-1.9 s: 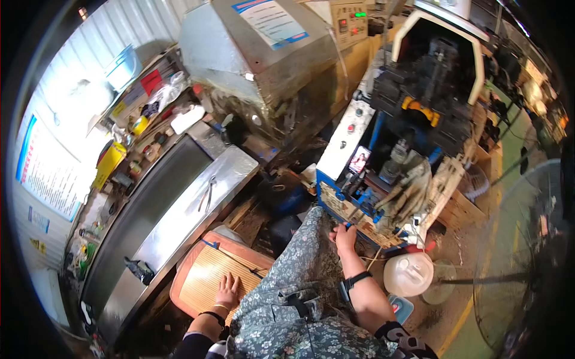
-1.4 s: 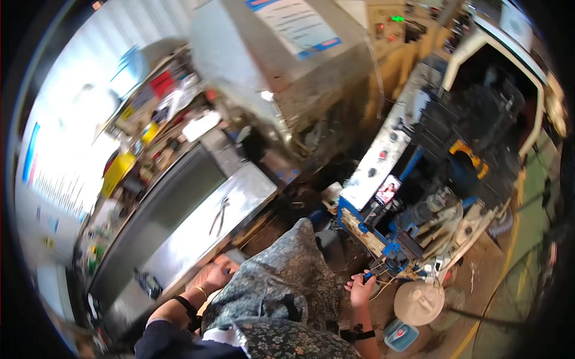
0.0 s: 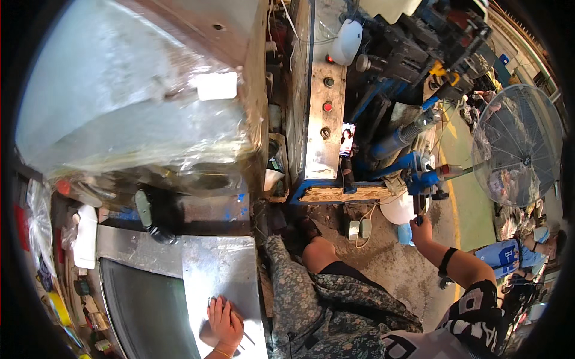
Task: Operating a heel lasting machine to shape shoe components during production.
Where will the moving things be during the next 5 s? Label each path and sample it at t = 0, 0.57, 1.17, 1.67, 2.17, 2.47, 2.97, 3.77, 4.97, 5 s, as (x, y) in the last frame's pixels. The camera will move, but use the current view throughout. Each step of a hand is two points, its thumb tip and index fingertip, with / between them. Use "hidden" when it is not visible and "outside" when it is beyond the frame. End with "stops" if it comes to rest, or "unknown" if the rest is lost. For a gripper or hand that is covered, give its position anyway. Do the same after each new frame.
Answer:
black glossy shoe on a last: outside outside outside outside outside outside (332, 345) (308, 337) (296, 346) (296, 348)
black glossy shoe on a last: (156, 215) (156, 215) (143, 202) (145, 210) stops
left hand: (232, 316)/(227, 305) (231, 310)/(223, 297) (154, 219)/(139, 222) outside outside outside (312, 291)/(322, 288) (294, 322)/(278, 305) (280, 335)/(266, 332) (286, 340)/(267, 334)
right hand: (410, 222)/(414, 222) (406, 209)/(410, 208) (407, 215)/(412, 209) (366, 200)/(367, 187) (366, 265)/(365, 258) (302, 327)/(293, 310) (332, 317)/(327, 302) (317, 303)/(296, 316) (294, 335)/(293, 311) (297, 337)/(294, 314)

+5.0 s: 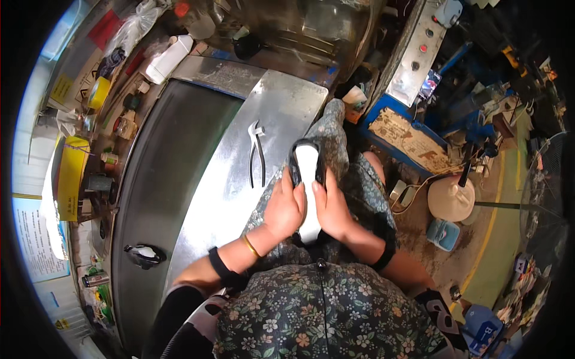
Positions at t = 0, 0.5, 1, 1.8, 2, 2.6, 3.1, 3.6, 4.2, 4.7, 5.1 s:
black glossy shoe on a last: (307, 189) (318, 186) (306, 192) (528, 97) (521, 86) (520, 82) (516, 63) (521, 72) (517, 106) stops
black glossy shoe on a last: (145, 255) (145, 255) (145, 255) hidden hidden hidden hidden (139, 227) (192, 164) (341, 213) (341, 199)
left hand: (300, 186)/(287, 171) (314, 121)/(319, 137) (297, 136)/(310, 140) (317, 200)/(323, 189) (319, 200)/(321, 187) (327, 196)/(330, 185) (250, 185)/(252, 181) (170, 210)/(154, 212) (191, 184)/(194, 167) (333, 149)/(346, 161) (343, 180)/(334, 153)
right hand: (314, 185)/(326, 163) (336, 126)/(331, 150) (325, 144)/(328, 141) (511, 119)/(522, 102) (509, 108)/(517, 90) (495, 94)/(505, 81) (502, 79)/(508, 66) (502, 84)/(506, 68) (350, 152)/(350, 138) (342, 184)/(340, 171) (350, 199)/(348, 185)

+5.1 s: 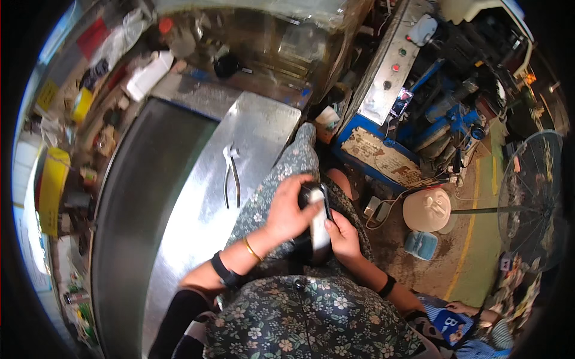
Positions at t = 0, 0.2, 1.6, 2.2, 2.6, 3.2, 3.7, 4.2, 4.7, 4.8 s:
black glossy shoe on a last: (490, 119) (490, 119) (490, 119) (490, 119) (490, 119) (486, 105) (312, 242) (272, 86) (259, 63) (259, 63)
black glossy shoe on a last: (315, 220) (297, 218) (282, 213) (293, 215) (213, 195) (209, 198) (209, 198) (216, 177) (294, 158) (353, 134)
left hand: (318, 202)/(308, 175) (298, 198)/(293, 175) (263, 192)/(269, 187) (297, 210)/(273, 181) (222, 209)/(194, 187) (273, 215)/(267, 193) (300, 225)/(294, 213) (223, 198)/(195, 181) (266, 187)/(257, 158) (286, 212)/(282, 175)
right hand: (325, 220)/(322, 206) (332, 198)/(316, 203) (304, 189)/(302, 186) (307, 162)/(290, 165) (373, 121)/(373, 106) (472, 140)/(487, 122) (321, 251)/(306, 226) (263, 95)/(276, 84) (302, 185)/(308, 147) (368, 169)/(378, 132)

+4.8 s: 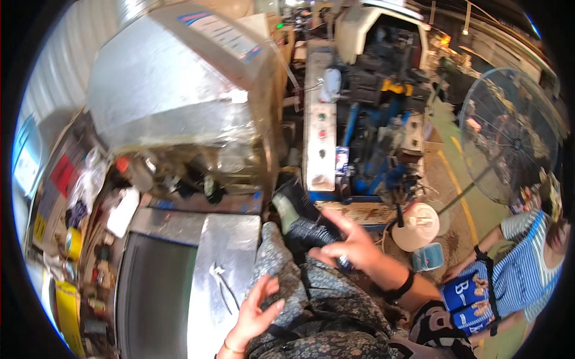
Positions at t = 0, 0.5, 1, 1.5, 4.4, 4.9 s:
black glossy shoe on a last: (307, 226) (418, 117) (415, 119) (406, 102) (417, 107) (409, 131)
left hand: (281, 303)/(266, 277) (278, 307)/(280, 305) (291, 307)/(291, 299) (384, 323)/(371, 286) (287, 317)/(274, 301) (285, 305)/(277, 293)
right hand: (330, 248)/(328, 213) (423, 139)/(425, 116) (406, 144)/(412, 125) (402, 122)/(403, 104) (415, 126)/(423, 107) (405, 165)/(417, 141)

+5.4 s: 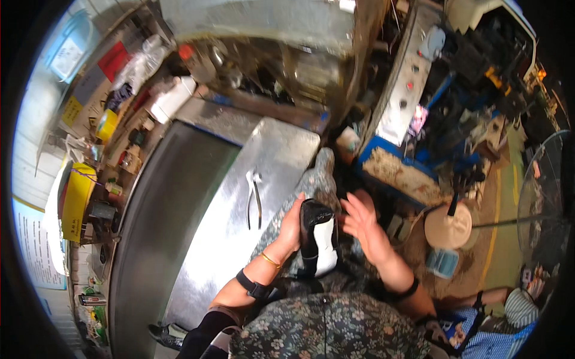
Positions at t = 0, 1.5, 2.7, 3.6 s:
black glossy shoe on a last: (318, 237) (318, 117) (297, 96) (297, 96)
black glossy shoe on a last: (169, 336) (169, 336) (301, 246) (306, 248)
left hand: (299, 194)/(317, 204) (186, 318)/(174, 315) (279, 264)/(269, 215) (308, 225)/(303, 195)
right hand: (356, 223)/(349, 200) (339, 104)/(330, 106) (306, 217)/(310, 200) (308, 208)/(305, 201)

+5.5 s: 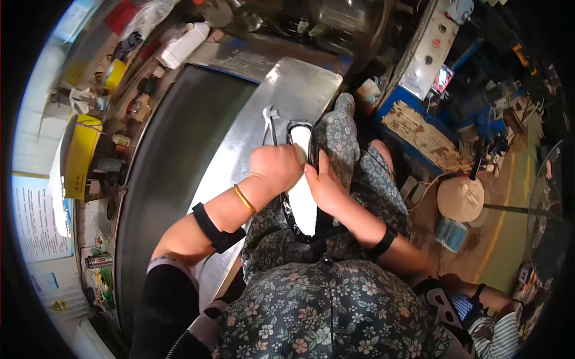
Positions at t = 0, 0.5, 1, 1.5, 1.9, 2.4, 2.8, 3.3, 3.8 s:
black glossy shoe on a last: (302, 182) (305, 169) (300, 176) (402, 126) hidden (543, 72) hidden hidden hidden
left hand: (297, 163)/(285, 162) (282, 135)/(304, 137) (280, 143)/(295, 133) (331, 155)/(323, 131) (326, 182)/(326, 168) (330, 180)/(330, 167) (333, 179)/(334, 165) stops
right hand: (307, 166)/(323, 150) (313, 155)/(316, 138) (305, 166)/(305, 148) (404, 170)/(415, 135) (517, 89)/(525, 77) (510, 91)/(517, 78) (521, 91)/(528, 83) (519, 92)/(525, 81) (507, 85)/(518, 76)

